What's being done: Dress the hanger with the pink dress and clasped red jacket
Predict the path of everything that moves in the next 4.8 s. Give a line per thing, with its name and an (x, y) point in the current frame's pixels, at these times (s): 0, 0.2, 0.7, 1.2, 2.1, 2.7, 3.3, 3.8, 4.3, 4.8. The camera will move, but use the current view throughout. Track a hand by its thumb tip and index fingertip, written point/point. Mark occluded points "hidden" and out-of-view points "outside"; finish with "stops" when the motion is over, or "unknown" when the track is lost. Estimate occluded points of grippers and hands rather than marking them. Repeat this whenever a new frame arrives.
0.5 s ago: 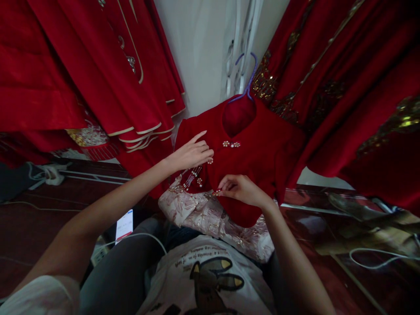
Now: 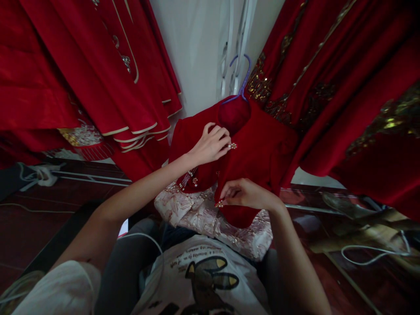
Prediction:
red jacket with jeweled clasps: (233, 157) (233, 158) (231, 154) (232, 125) (251, 153) stops
pink brocade dress: (209, 219) (209, 219) (209, 219) (209, 219) (220, 194) (219, 198) (221, 202) (220, 200) (220, 199) (228, 196)
purple wire hanger: (241, 94) (241, 94) (241, 94) (241, 94) (240, 94) (240, 96) (235, 95) (231, 93) (230, 93) (241, 96)
left hand: (229, 146)/(229, 144) (229, 147)/(229, 147) (214, 141)/(211, 140) (201, 136)/(209, 131) (190, 123)/(190, 123) (181, 146)/(178, 150) (226, 155)/(222, 156) (217, 154)/(214, 157) (218, 155)/(214, 158) (243, 160)/(239, 161)
right hand: (223, 203)/(221, 200) (226, 194)/(223, 190) (227, 130)/(232, 126) (255, 137)/(277, 128) unknown

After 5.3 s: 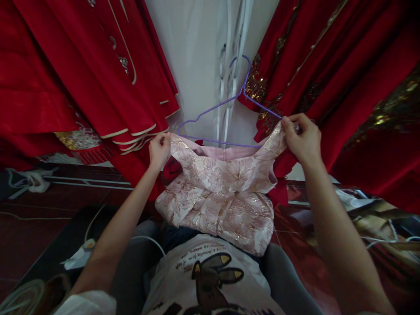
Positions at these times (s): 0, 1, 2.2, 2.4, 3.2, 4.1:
red jacket with jeweled clasps: (172, 168) (177, 164) (212, 138) (207, 135) (212, 131) (235, 126)
pink brocade dress: (221, 192) (221, 190) (223, 193) (222, 191) (212, 211) (212, 211)
left hand: (169, 133)/(171, 138) (183, 149)/(179, 143) (226, 127)/(224, 127) (211, 122)/(205, 123) (205, 129)/(200, 131) (208, 130)/(203, 132)
right hand: (285, 120)/(284, 123) (277, 124)/(275, 131) (276, 125)/(279, 133) (269, 114)/(270, 131) (244, 118)/(247, 126) (321, 123)/(312, 116)

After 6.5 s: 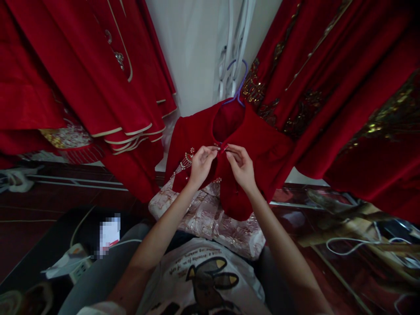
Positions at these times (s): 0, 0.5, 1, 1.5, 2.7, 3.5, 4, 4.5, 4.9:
left hand: (217, 152)/(212, 157) (220, 151)/(217, 145) (220, 150)/(219, 144) (222, 150)/(220, 145) (221, 160)/(226, 148) (205, 173)/(214, 174) (194, 158)/(189, 152) (197, 153)/(197, 152) (198, 156)/(196, 153)
right hand: (228, 154)/(228, 146) (224, 147)/(226, 140) (225, 145)/(225, 138) (223, 147)/(225, 138) (237, 170)/(238, 152) (213, 189)/(213, 180) (214, 177)/(215, 173) (203, 154)/(204, 152) (202, 153)/(203, 152)

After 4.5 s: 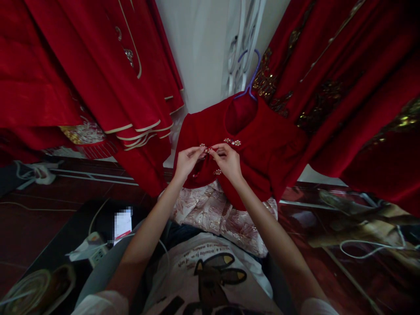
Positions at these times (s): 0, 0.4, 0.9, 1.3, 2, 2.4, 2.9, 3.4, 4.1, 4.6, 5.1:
left hand: (205, 149)/(205, 148) (206, 152)/(204, 149) (195, 177)/(197, 172) (204, 186)/(208, 178) (203, 184)/(205, 181) (205, 182)/(206, 180) (200, 175)/(201, 171) (204, 182)/(203, 179) (205, 182)/(204, 181) (204, 155)/(207, 151) (207, 153)/(207, 153)
right hand: (211, 150)/(212, 149) (211, 150)/(211, 148) (222, 175)/(221, 172) (215, 180)/(218, 178) (209, 181)/(209, 177) (209, 179)/(209, 177) (214, 176)/(213, 174) (217, 178)/(215, 176) (210, 183)/(211, 181) (215, 187)/(217, 185) (214, 185)/(216, 183)

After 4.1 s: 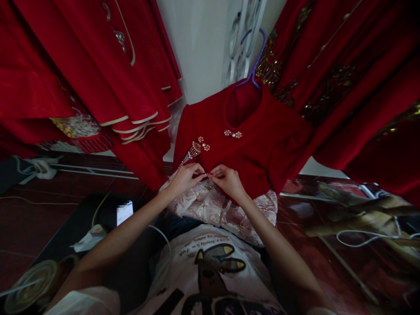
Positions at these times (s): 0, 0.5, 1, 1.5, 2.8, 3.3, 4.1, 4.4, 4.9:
red jacket with jeweled clasps: (238, 145) (238, 147) (238, 147) (241, 147) (243, 116) (245, 113) hidden hidden hidden
pink brocade dress: (215, 207) (215, 207) (215, 207) (215, 207) (215, 207) (215, 207) (227, 185) (227, 182) (226, 189)
left hand: (205, 175)/(204, 175) (204, 148)/(207, 143) (207, 145)/(207, 145) (234, 137)/(235, 133) (216, 125)/(217, 125) (203, 120)/(206, 120) (197, 112)/(197, 113) (187, 110)/(188, 109) (226, 149)/(223, 149)
right hand: (210, 176)/(211, 174) (215, 180)/(217, 178) (214, 178)/(216, 176) (229, 190)/(229, 186) (244, 137)/(269, 128) (273, 132)/(297, 119) (307, 120)/(304, 116) (316, 119)/(316, 117) (287, 162)/(285, 163)

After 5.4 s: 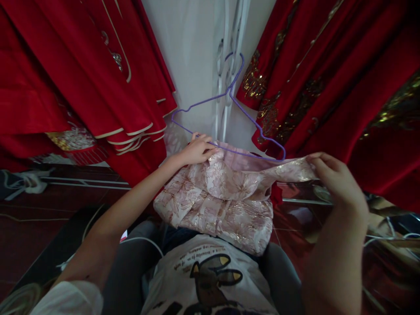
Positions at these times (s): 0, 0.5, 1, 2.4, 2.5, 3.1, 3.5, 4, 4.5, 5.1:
red jacket with jeweled clasps: (276, 192) (276, 192) (276, 192) (276, 192) (276, 192) (276, 192) (276, 192) (181, 164) (170, 141) (204, 130)
purple wire hanger: (228, 92) (233, 92) (241, 91) (243, 91) (243, 91) (242, 91) (238, 90) (239, 91) (242, 88) (239, 89)
left hand: (218, 152)/(214, 156) (225, 157)/(221, 158) (226, 148)/(224, 149) (166, 125)/(169, 135) (164, 129)/(168, 137) (166, 131)/(169, 139) (188, 111)/(189, 118) (184, 163)/(184, 155) (174, 107)/(173, 112) (204, 97)/(202, 104)
right hand: (308, 159)/(307, 160) (307, 138)/(308, 137) (286, 117)/(285, 118) (285, 116)/(285, 119) (285, 116)/(285, 119) (285, 116)/(286, 120) (278, 120)/(278, 126) (272, 121)/(272, 130) (278, 120)/(282, 127) (276, 120)/(282, 132)

